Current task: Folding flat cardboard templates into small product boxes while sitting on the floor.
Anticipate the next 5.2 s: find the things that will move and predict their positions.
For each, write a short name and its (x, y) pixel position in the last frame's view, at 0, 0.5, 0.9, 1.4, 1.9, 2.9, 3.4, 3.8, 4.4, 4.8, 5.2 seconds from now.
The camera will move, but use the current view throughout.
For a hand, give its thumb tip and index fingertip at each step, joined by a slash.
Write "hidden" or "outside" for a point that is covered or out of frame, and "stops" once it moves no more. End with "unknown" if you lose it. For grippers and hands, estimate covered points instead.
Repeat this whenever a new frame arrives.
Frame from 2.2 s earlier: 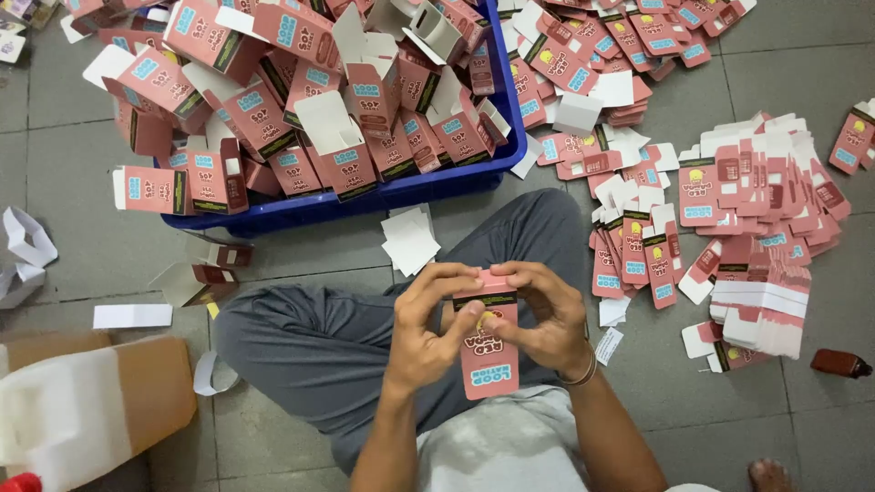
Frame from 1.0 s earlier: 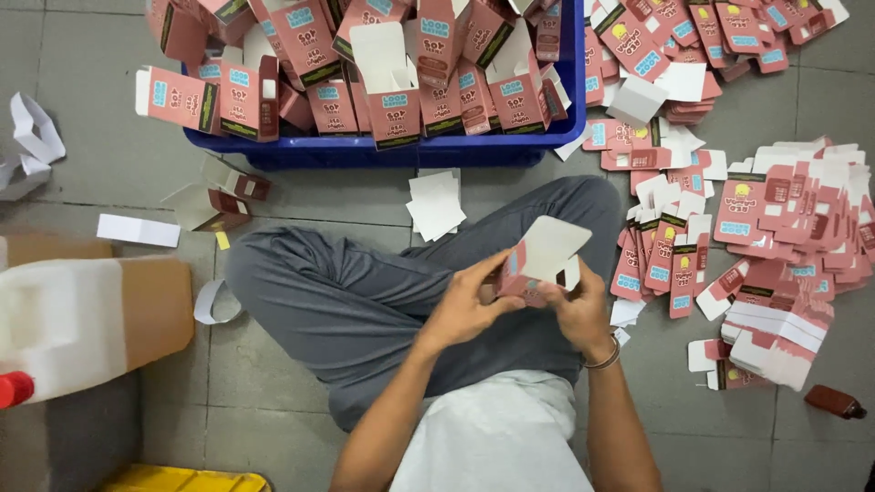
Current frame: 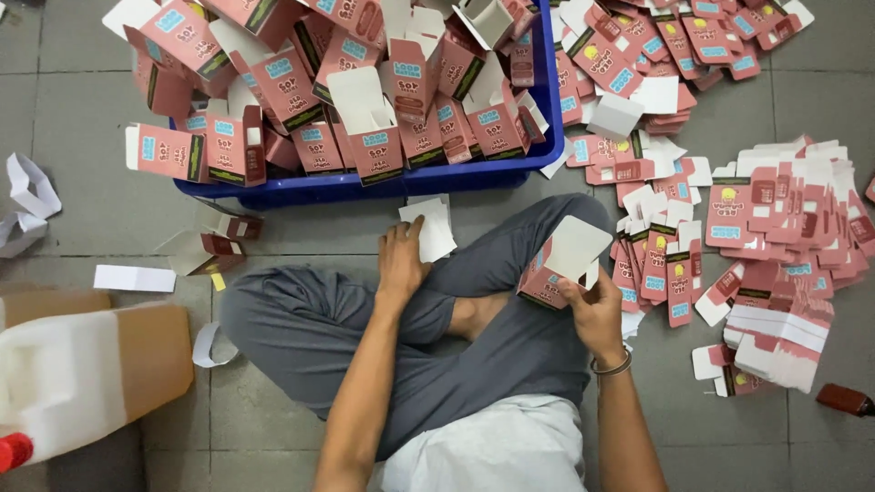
pink cardboard product box: (562, 265) (560, 252) (560, 241) (560, 241) (560, 241) (560, 241) (560, 241) (560, 241) (545, 258) (514, 274) (506, 282)
white cardboard insert: (432, 230) (462, 249) (488, 268) (496, 285) (485, 272) (492, 283) (489, 286) (487, 277) (466, 257) (489, 255) (502, 289)
left hand: (429, 266)/(420, 216) (482, 287)/(444, 222) (492, 302)/(459, 242) (497, 304)/(472, 253) (479, 290)/(456, 247) (467, 280)/(478, 269) (481, 333)/(484, 284) (492, 308)/(476, 266) (454, 278)/(433, 226) (489, 287)/(463, 221) (506, 314)/(497, 255)
right hand: (560, 282)/(569, 266) (571, 258)/(608, 249) (516, 287)/(508, 253) (518, 286)/(519, 283) (500, 280)/(507, 267) (504, 275)/(492, 258) (504, 273)/(498, 261) (507, 269)/(500, 256) (530, 281)/(567, 257) (496, 309)/(538, 263) (479, 318)/(514, 266)

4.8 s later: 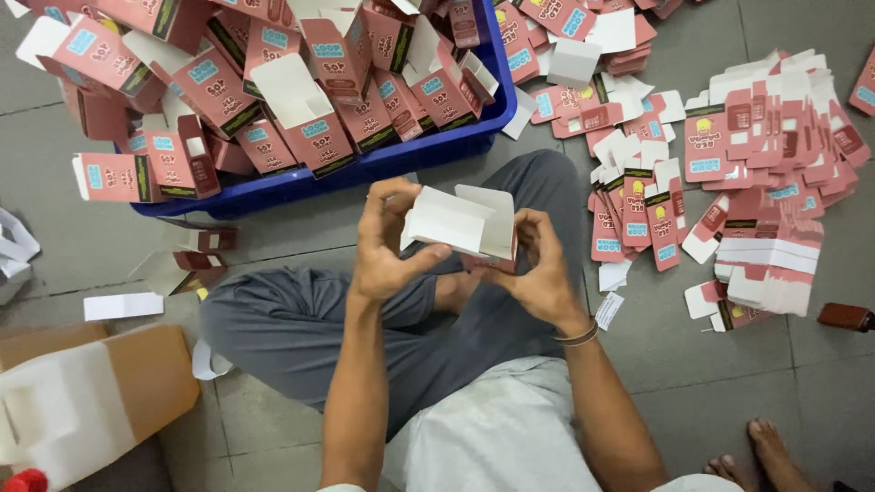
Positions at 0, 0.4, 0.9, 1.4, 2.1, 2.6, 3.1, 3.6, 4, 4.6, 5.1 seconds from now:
pink cardboard product box: (489, 238) (472, 247) (470, 261) (477, 271) (484, 267) (479, 258) (463, 236) outside hidden hidden hidden
white cardboard insert: (447, 221) (454, 254) (448, 276) (462, 298) (489, 296) (492, 276) hidden hidden hidden hidden hidden
pink cardboard product box: (664, 221) (664, 221) (664, 221) (664, 221) (664, 221) (664, 221) (664, 221) (664, 221) (664, 221) (658, 191) (643, 196)
left hand: (455, 254)/(418, 190) (467, 280)/(446, 220) (476, 300)/(442, 242) (484, 332)/(458, 282) (494, 304)/(493, 267) (511, 327)/(494, 252) (460, 300)/(400, 202) outside (421, 123)/(408, 119) (447, 250)/(438, 242) (453, 260)/(444, 245)
right hand: (475, 275)/(513, 222) (455, 287)/(483, 230) (452, 300)/(487, 237) (460, 302)/(490, 241) (457, 305)/(496, 242) (462, 300)/(507, 242) (458, 293)/(488, 208) (529, 227)/(533, 198) (527, 219)/(534, 203) (616, 213)/(674, 190) (612, 222)/(668, 195)

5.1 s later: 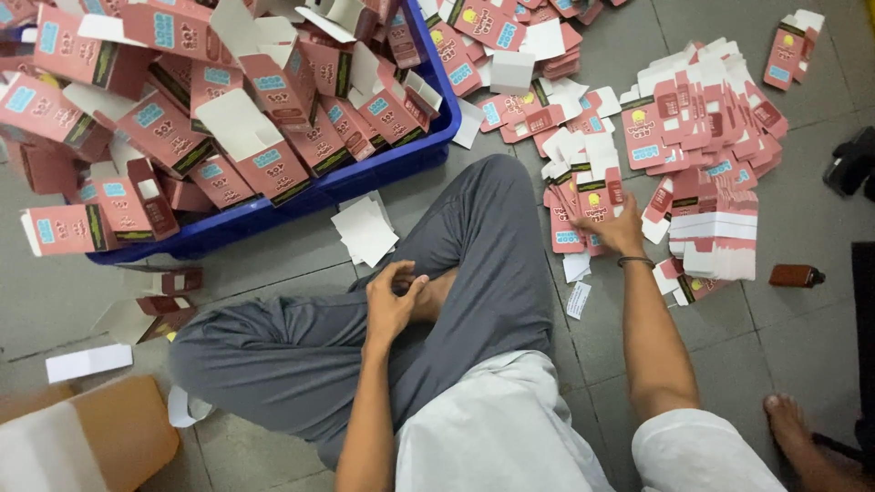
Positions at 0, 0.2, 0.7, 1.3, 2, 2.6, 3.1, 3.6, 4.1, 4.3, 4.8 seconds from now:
pink cardboard product box: (599, 197) (602, 201) (553, 202) (420, 282) (415, 318) (400, 339) (372, 340) (377, 352) (343, 411) (332, 420) (368, 399)
left hand: (424, 278)/(414, 265) (426, 280)/(414, 264) (438, 272)/(424, 251) (422, 292)/(404, 254) (416, 311)/(408, 283) (421, 342)/(411, 303) (405, 297)/(403, 287) (412, 310)/(410, 289) (384, 322)/(391, 299) (390, 333)/(389, 303) (396, 316)/(403, 288)
right hand: (574, 224)/(624, 193) (579, 226)/(630, 201) (517, 238)/(581, 186) (425, 331)/(454, 226) (441, 331)/(452, 276) (436, 331)/(457, 274) (427, 331)/(450, 266) (424, 336)/(430, 278) (421, 357)/(418, 290) (422, 348)/(411, 284) (416, 326)/(409, 273)

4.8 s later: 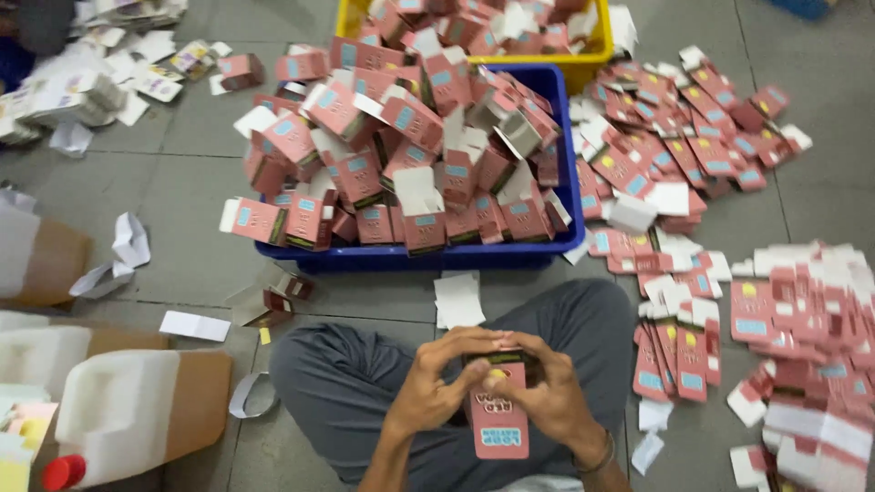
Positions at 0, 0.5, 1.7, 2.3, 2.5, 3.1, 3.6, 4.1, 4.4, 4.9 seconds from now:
pink cardboard product box: (499, 403) (552, 398) (577, 333) (576, 315) (576, 315) (576, 315) (576, 315) (576, 315) (576, 315) (589, 332)
white cardboard insert: (459, 299) (459, 299) (453, 304) (496, 330) (505, 334) (505, 337) (502, 347) (506, 359) (506, 355) (483, 357)
left hand: (489, 368)/(501, 347) (489, 473)/(526, 383) (457, 338)/(448, 298) (501, 359)/(479, 308) (504, 357)/(483, 313) (494, 351)/(488, 333) (485, 348)/(491, 331) (484, 354)/(497, 348) (486, 369)/(497, 347) (469, 386)/(445, 329)
right hand: (490, 391)/(498, 341) (518, 359)/(509, 334) (578, 343)/(641, 330) (493, 363)/(501, 331) (499, 364)/(511, 333) (512, 343)/(519, 344) (521, 344)/(525, 332) (522, 350)/(523, 346) (521, 352)/(522, 333) (578, 333)/(612, 328)

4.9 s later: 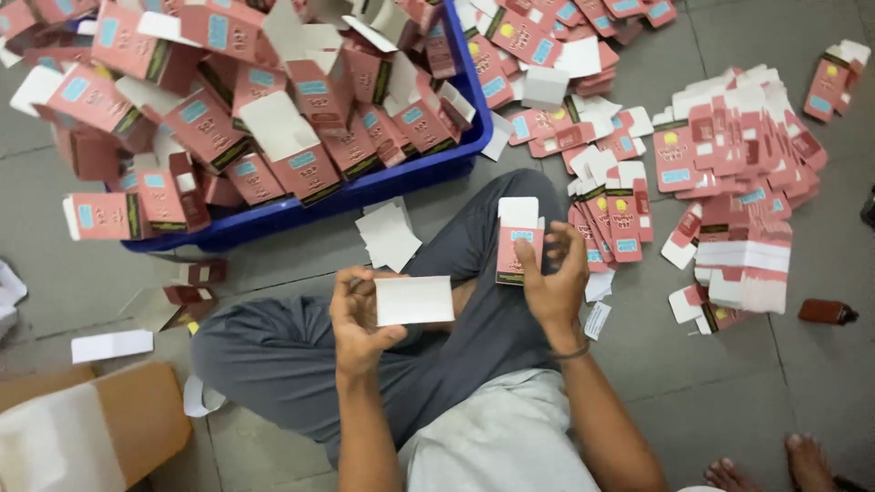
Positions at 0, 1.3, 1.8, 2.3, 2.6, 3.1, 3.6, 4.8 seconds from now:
pink cardboard product box: (520, 243) (449, 285) (440, 285) (407, 298) (381, 268) (367, 62) hidden hidden
white cardboard insert: (413, 299) (458, 295) (463, 289) hidden hidden hidden hidden hidden
pink cardboard product box: (628, 215) (628, 215) (628, 215) (628, 215) (628, 215) (628, 215) (628, 215) (508, 255)
left hand: (406, 332)/(371, 276) (480, 338)/(458, 263) (480, 349)/(463, 287) (429, 324)/(351, 250) (425, 304)/(357, 232) (388, 107)/(347, 83) (484, 182)/(467, 156) (478, 280)/(456, 236)
right hand: (517, 240)/(553, 224) (443, 331)/(472, 277) (437, 321)/(471, 264) (450, 355)/(477, 243) (491, 280)/(514, 229) (506, 258)/(514, 234) (522, 253)/(530, 240) (470, 304)/(534, 213)

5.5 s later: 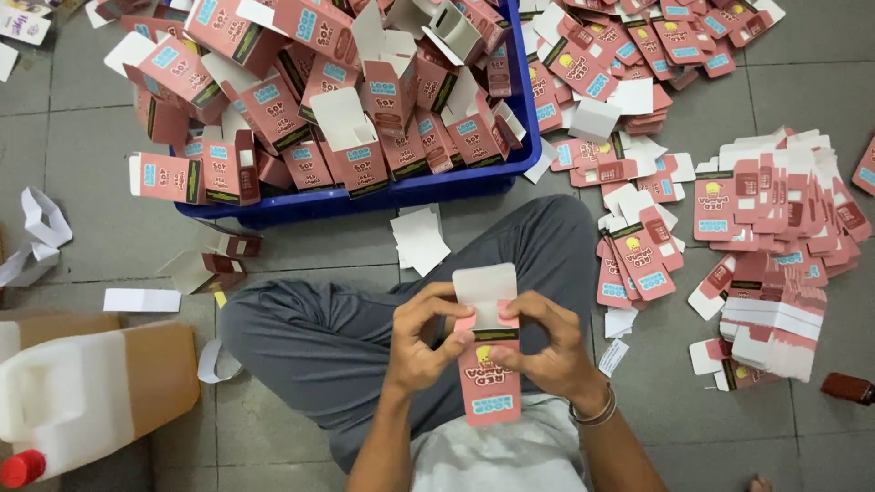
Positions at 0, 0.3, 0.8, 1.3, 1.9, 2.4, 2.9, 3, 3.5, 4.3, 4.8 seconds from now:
pink cardboard product box: (488, 348) (490, 350) (476, 337) (465, 337) (473, 341) (486, 282) (538, 275) (535, 264) stops
white cardboard insert: (420, 239) (420, 239) (420, 239) (420, 239) (420, 239) (420, 239) (427, 237) (427, 238) (464, 260) (469, 297) (472, 304)
left hand: (472, 335)/(470, 317) (468, 340)/(447, 313) (486, 328)/(466, 319) (471, 313)/(472, 310) (463, 349)/(451, 263) (493, 329)/(478, 282) (436, 269)/(415, 230) (433, 272)/(416, 234) (477, 298)/(441, 240) (481, 307)/(466, 285) (461, 298)/(460, 284)
right hand: (487, 353)/(503, 317) (492, 349)/(503, 316) (485, 342)/(510, 289) (472, 342)/(485, 300) (484, 315)/(505, 266) (583, 327)/(534, 248) (562, 273)/(635, 249) (570, 265)/(638, 244) (487, 286)/(481, 274) (483, 302)/(486, 295) (536, 285)/(505, 267)

